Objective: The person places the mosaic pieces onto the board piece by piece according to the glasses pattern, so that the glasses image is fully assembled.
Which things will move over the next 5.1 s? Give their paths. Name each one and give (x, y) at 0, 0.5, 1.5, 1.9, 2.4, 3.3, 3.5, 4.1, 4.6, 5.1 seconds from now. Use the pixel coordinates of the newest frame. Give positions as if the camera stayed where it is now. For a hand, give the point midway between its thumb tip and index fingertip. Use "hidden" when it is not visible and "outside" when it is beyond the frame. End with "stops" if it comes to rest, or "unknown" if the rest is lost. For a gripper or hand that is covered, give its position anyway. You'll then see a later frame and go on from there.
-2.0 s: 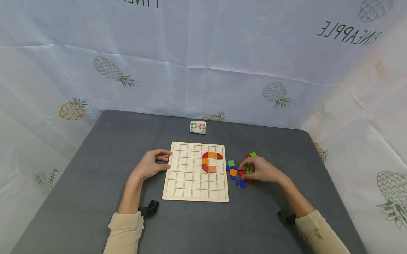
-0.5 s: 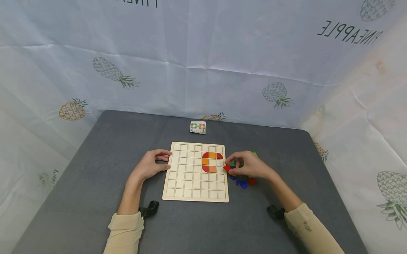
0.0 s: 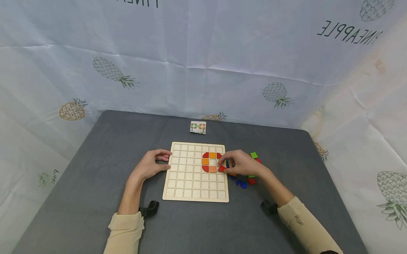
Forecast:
orange square tile: (233, 174) (233, 174) (233, 174) (233, 174) (234, 172) (235, 173) (236, 173) (228, 164) (222, 162) (220, 162)
right hand: (221, 171) (220, 169) (231, 163) (240, 160) (235, 172) (237, 176) (238, 176) (230, 168) (223, 166) (222, 165)

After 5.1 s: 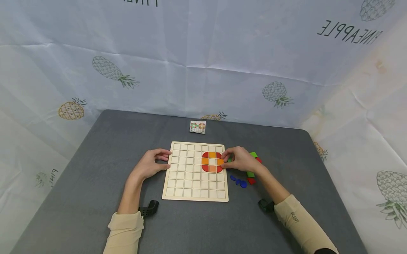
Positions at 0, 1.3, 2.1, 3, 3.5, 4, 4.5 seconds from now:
blue semicircle tile: hidden (236, 167) (237, 168) (228, 171) (223, 175) (219, 177) (218, 177)
right hand: (221, 165) (236, 171) (237, 172) (227, 175) (221, 179) (220, 180) (227, 173)

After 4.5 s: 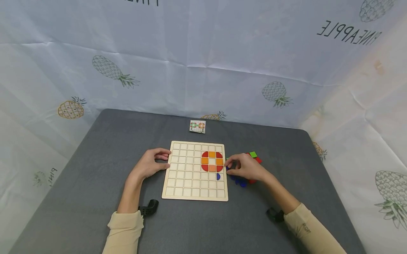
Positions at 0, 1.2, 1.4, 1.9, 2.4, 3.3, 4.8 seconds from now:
blue semicircle tile: (228, 168) (228, 166) (227, 166) (225, 171) (223, 176) (219, 185) (219, 185)
right hand: (227, 173) (229, 169) (228, 170) (226, 173) (223, 179) (220, 184) (233, 181)

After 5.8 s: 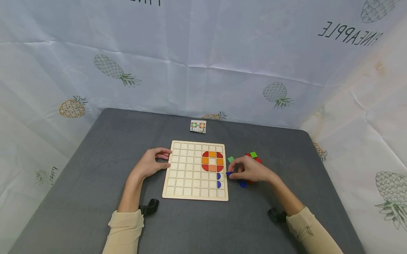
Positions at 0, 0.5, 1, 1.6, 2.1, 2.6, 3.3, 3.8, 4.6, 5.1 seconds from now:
blue semicircle tile: (230, 174) (217, 185) (214, 191) stops
pale green square tile: (231, 159) (231, 159) (231, 159) (231, 159) (231, 159) (231, 159) (232, 162) (225, 170) (215, 176) (206, 164)
right hand: (230, 178) (218, 190) (214, 196) (215, 196) (224, 176) (232, 163) (233, 165) (226, 174) (215, 180) (206, 169)

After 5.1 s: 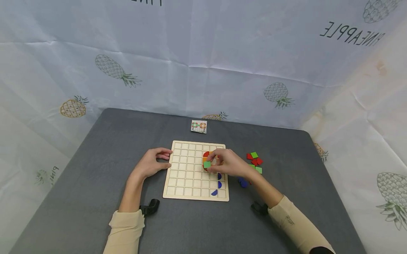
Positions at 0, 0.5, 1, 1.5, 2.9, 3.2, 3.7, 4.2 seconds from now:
pale green square tile: (207, 164) (199, 160) stops
bright green square tile: (254, 155) (254, 155) (254, 155) (254, 155) (254, 155) (255, 154) (254, 153) (248, 149)
right hand: (207, 169) (198, 164) (199, 163) (199, 163) (254, 151) (257, 154) (257, 156) (250, 152)

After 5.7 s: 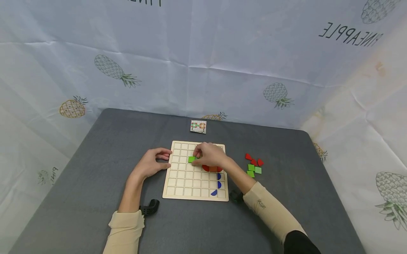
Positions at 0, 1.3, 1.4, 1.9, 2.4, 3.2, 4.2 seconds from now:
red quarter-circle tile: (260, 162) (260, 162) (260, 162) (260, 162) (261, 162) (262, 160) (228, 150)
right hand: (193, 163) (231, 160) (236, 161) (251, 165) (260, 163) (263, 163) (226, 153)

